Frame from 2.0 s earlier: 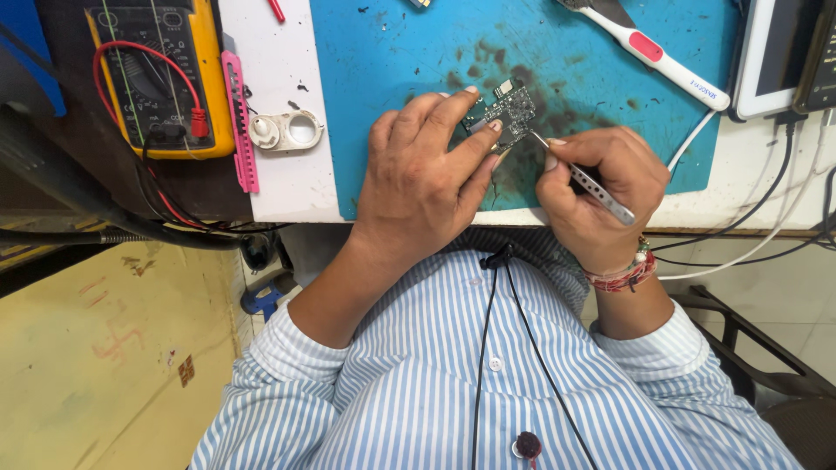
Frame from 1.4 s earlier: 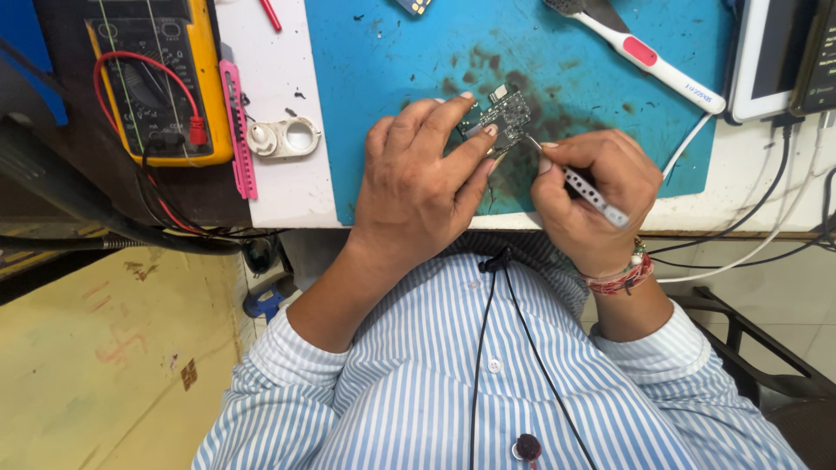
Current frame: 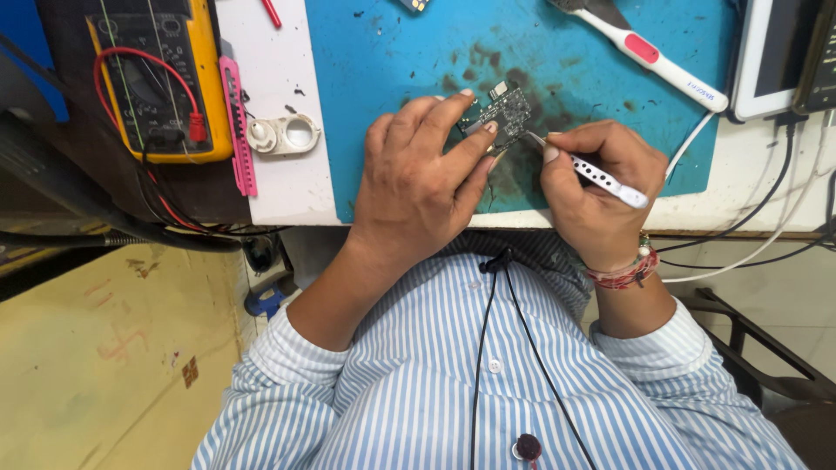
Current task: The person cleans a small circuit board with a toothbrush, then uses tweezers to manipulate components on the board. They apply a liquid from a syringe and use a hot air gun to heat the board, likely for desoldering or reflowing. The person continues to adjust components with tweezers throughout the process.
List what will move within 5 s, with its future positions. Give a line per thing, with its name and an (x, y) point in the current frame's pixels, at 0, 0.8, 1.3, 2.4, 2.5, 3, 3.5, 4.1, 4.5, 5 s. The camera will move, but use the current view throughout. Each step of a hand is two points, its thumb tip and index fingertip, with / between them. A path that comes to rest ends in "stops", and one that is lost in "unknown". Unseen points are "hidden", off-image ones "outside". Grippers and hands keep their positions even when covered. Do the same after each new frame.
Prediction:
metal tweezers: (588, 171) (592, 169) (600, 159) (573, 164) (574, 169) (557, 176) (551, 177) (557, 171) (550, 177) (594, 152)
left hand: (489, 163)/(490, 126) (492, 162)/(491, 125) (485, 163)/(490, 125) (504, 173)/(489, 91) (497, 172)/(473, 90) (491, 172)/(486, 99) (493, 174)/(488, 101) (494, 174)/(488, 100) (494, 175)/(489, 103) (503, 168)/(474, 79)
right hand: (556, 147)/(559, 148) (564, 143)/(567, 143) (572, 138)/(581, 129) (547, 151)/(553, 139) (544, 154)/(548, 145) (522, 167)/(533, 154) (520, 165)/(528, 156) (523, 161)/(531, 152) (520, 163)/(527, 154) (560, 142)/(575, 121)

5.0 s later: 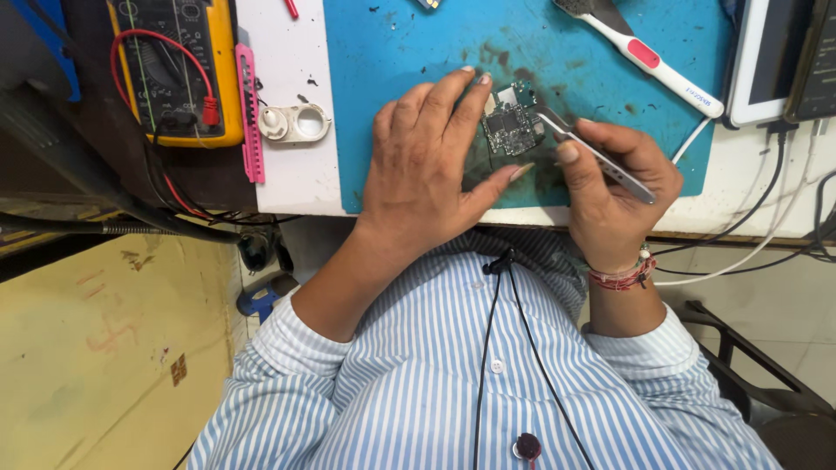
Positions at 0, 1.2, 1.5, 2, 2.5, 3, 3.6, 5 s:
metal tweezers: (596, 157) (564, 164) (561, 162) (561, 163) (558, 160) (605, 154) (615, 156) (605, 153)
left hand: (508, 170)/(483, 84) (505, 162)/(488, 99) (505, 162)/(488, 99) (505, 163)/(488, 100) (505, 164)/(489, 102) (493, 154)/(489, 97) (503, 167)/(475, 142) (94, 158)/(56, 150)
right hand: (563, 146)/(578, 127) (535, 151)/(544, 142) (535, 152)/(543, 143) (533, 152)/(543, 142) (526, 149)/(536, 136) (585, 139)/(594, 136) (589, 141)/(600, 135) (582, 135)/(589, 127)

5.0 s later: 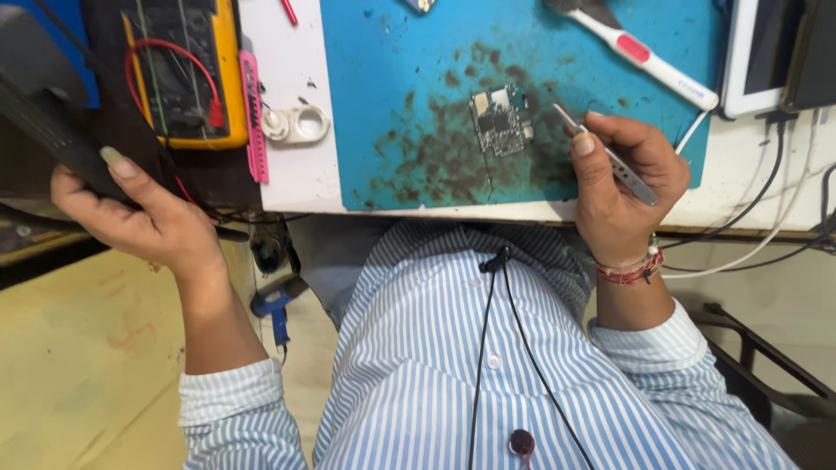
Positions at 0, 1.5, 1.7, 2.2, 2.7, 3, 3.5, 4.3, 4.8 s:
small green circuit board: (500, 120) (511, 114) (510, 114) (467, 106) stops
metal tweezers: (605, 154) (581, 127) (566, 123) (570, 143) (541, 146) (535, 147) (533, 147) (537, 149) (542, 148)
black and yellow hot air gun: (52, 128) (283, 51) outside outside outside outside outside outside outside
left hand: (111, 165)/(77, 157) (164, 47)/(210, 31) outside outside outside outside outside outside outside
right hand: (581, 136)/(589, 129) (508, 155)/(555, 104) (498, 150)/(548, 98) (547, 133)/(555, 114) (523, 139)/(538, 103) (518, 141)/(532, 105) (516, 141)/(534, 116) (521, 142)/(535, 128) (523, 141)/(536, 127)

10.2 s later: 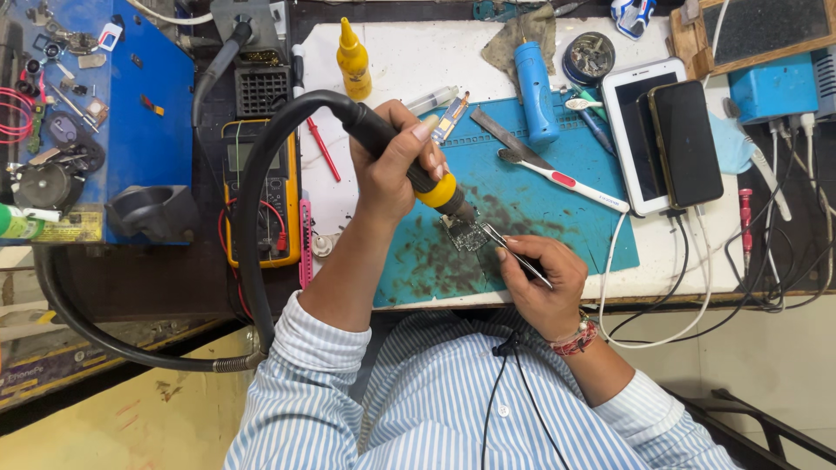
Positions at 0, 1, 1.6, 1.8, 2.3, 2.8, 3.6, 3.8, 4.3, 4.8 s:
left hand: (420, 124)/(413, 143) (422, 128)/(414, 145) (420, 125)/(412, 143) (420, 126)/(412, 142) (420, 129)/(413, 145) (428, 138)/(417, 156) stops

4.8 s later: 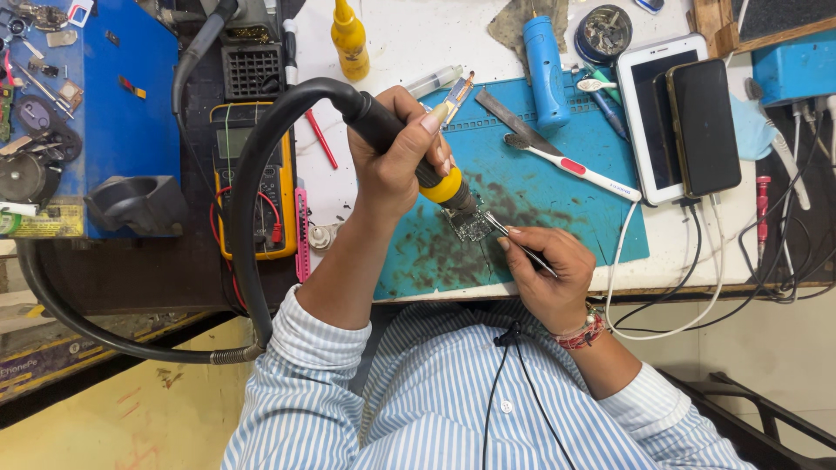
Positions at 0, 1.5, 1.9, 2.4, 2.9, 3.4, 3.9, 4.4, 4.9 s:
metal tweezers: (521, 245) (528, 242) (527, 243) (536, 241) (530, 244) (527, 239) (529, 243) (541, 243) (542, 237)
black and yellow hot air gun: (410, 153) (407, 153) (407, 154) (394, 172) (100, 254) (135, 219) (154, 225) stops
clear plastic syringe: (428, 82) (428, 82) (428, 82) (428, 82) (428, 82) (428, 82) (428, 82) (439, 86) (439, 176)
left hand: (430, 117)/(419, 136) (427, 116)/(414, 137) (427, 118)/(414, 138) (399, 141)/(393, 158) (62, 357)/(90, 263) (110, 273)/(170, 243) (350, 230)/(335, 206) (415, 113)/(399, 76) (405, 193)/(406, 164)
right hand: (506, 242)/(513, 232) (512, 238)/(520, 229) (513, 239)/(521, 230) (522, 236)/(532, 228) (515, 238)/(526, 230) (513, 236)/(522, 227) (516, 239)/(527, 230) (528, 238)/(532, 227) (529, 235)/(536, 217)

